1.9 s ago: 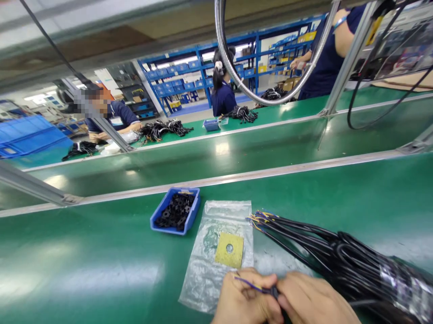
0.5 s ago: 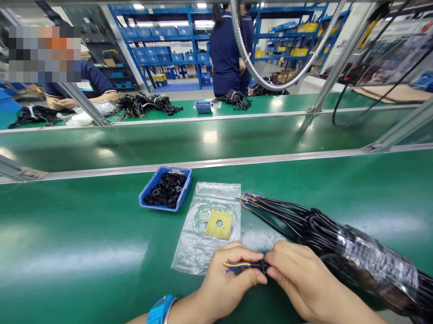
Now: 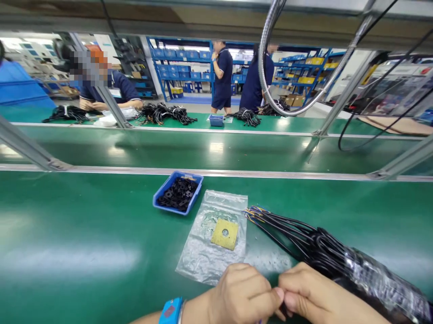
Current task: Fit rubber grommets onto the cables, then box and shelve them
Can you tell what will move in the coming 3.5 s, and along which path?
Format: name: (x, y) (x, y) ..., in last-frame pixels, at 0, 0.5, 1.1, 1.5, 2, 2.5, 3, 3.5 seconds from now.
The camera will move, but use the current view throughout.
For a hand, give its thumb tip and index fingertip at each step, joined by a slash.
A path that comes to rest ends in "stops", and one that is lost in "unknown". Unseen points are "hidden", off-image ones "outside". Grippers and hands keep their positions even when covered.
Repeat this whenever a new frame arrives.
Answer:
black cable with coloured wire ends: (276, 309) hidden hidden hidden hidden hidden (289, 319) (289, 319)
black rubber grommet: (283, 307) hidden hidden hidden hidden hidden hidden (287, 323)
black cable with coloured wire ends: hidden hidden (258, 240) (250, 250) (253, 256) (253, 258) (253, 261) (255, 251)
black rubber grommet: hidden hidden hidden hidden (196, 204) (224, 230) (232, 235) (245, 243)
left hand: (279, 309)/(284, 303) (273, 318)/(270, 323) (187, 193)/(189, 189) (188, 201)/(190, 203) (200, 201)/(200, 198) (227, 221)/(220, 228) (233, 239)/(233, 240) (244, 236)/(238, 243)
right hand: (281, 299)/(289, 317) (279, 274)/(273, 270) (267, 251)/(257, 242) (258, 253)/(252, 254) (260, 258)/(250, 256) (259, 261)/(250, 259) (259, 264)/(251, 261) (262, 256)/(252, 251)

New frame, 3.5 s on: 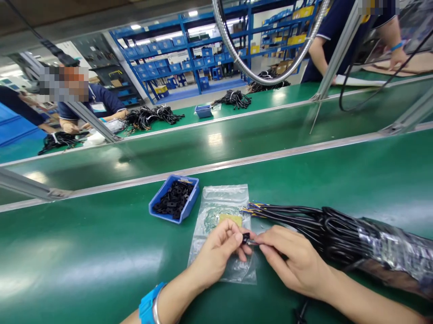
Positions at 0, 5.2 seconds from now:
black cable with coloured wire ends: (258, 244) (275, 250)
black rubber grommet: (246, 238) (282, 249)
left hand: (244, 231)/(239, 238) (286, 253)/(285, 249)

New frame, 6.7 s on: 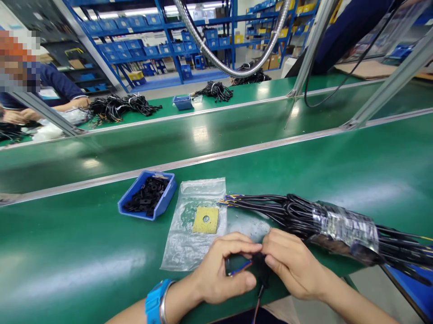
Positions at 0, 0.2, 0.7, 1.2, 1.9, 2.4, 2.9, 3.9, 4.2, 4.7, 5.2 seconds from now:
black cable with coloured wire ends: (252, 262) (265, 305) (264, 299) (264, 299) (264, 299) (264, 299) (264, 299) (264, 299) (264, 299) (264, 299) hidden
black rubber grommet: (258, 259) (273, 296) (266, 289) (266, 289) (266, 289) (266, 289) (266, 289) (266, 289) (266, 289) (266, 289) hidden
black cable with coloured wire ends: hidden hidden (244, 216) (237, 236) (233, 239) hidden hidden (237, 233) (236, 234) (236, 237) (241, 232)
black rubber grommet: hidden hidden hidden hidden hidden hidden (159, 217) (211, 222) (224, 230) (224, 236) (231, 233)
left hand: (261, 285)/(265, 250) outside/(282, 295) (254, 281)/(260, 267) (231, 239)/(237, 235) (147, 197)/(152, 195) (144, 195)/(137, 215) (161, 227)/(169, 202) (209, 228)/(211, 231) (223, 227)/(216, 230) (225, 244)/(225, 228) (233, 243)/(228, 226)
right hand: (267, 256)/(264, 262) (266, 234)/(266, 235) (257, 216)/(254, 219) (238, 239)/(240, 240) (242, 248)/(234, 237) unknown

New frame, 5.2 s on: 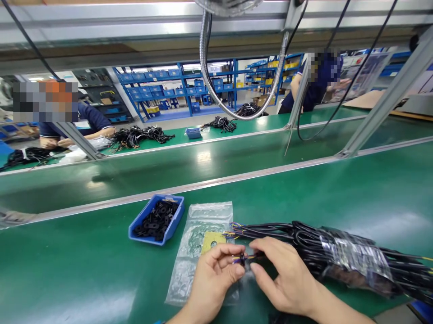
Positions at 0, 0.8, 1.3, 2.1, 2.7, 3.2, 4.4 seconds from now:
black rubber grommet: (243, 258) (251, 251) (259, 261) (261, 256) (261, 258) stops
left hand: (245, 269)/(239, 251) (254, 252)/(249, 246) (267, 273)/(261, 256) (266, 263)/(261, 256) (263, 257)/(260, 260) (270, 270)/(258, 238) (259, 260)/(258, 256)
right hand: (258, 263)/(252, 251) (265, 257)/(258, 252) (264, 260)/(267, 271) (270, 255)/(270, 266) (270, 259)/(265, 263) (272, 256)/(268, 264) (267, 263)/(260, 262)

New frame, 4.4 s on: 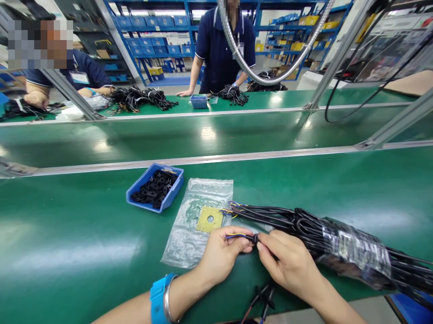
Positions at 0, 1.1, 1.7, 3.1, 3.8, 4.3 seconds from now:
black cable with coloured wire ends: hidden (232, 250) (231, 254) (229, 240) stops
black rubber grommet: hidden hidden hidden (217, 229) (217, 238) (220, 240)
left hand: (255, 240)/(253, 236) (216, 246)/(219, 248) (150, 177)/(154, 173) (219, 229)/(211, 233) (215, 247)/(221, 229) (220, 250)/(221, 233)
right hand: (262, 243)/(255, 242) (231, 244)/(226, 237) (231, 255)/(228, 254) (236, 244)/(225, 240) (231, 240)/(225, 238) (232, 245)/(225, 241)

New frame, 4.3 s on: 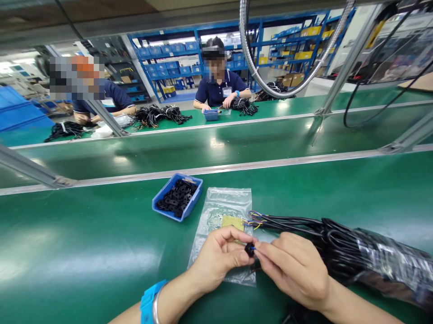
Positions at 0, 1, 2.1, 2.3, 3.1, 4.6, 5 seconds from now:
black cable with coloured wire ends: (261, 251) (268, 238) (268, 249) (268, 255) (276, 244) (270, 243) (270, 247)
black rubber grommet: (250, 249) (259, 234) (270, 249) (274, 255) (274, 244) (278, 245) (277, 247)
left hand: (252, 260)/(249, 241) (268, 244)/(254, 223) (274, 264)/(271, 241) (277, 269)/(275, 247) (280, 254)/(267, 231) (282, 252)/(273, 238) (290, 258)/(280, 241)
right hand: (263, 255)/(257, 250) (281, 244)/(274, 236) (284, 255)/(280, 260) (283, 254)/(284, 262) (284, 241)/(283, 256) (282, 242)/(284, 254) (281, 245)/(286, 260)

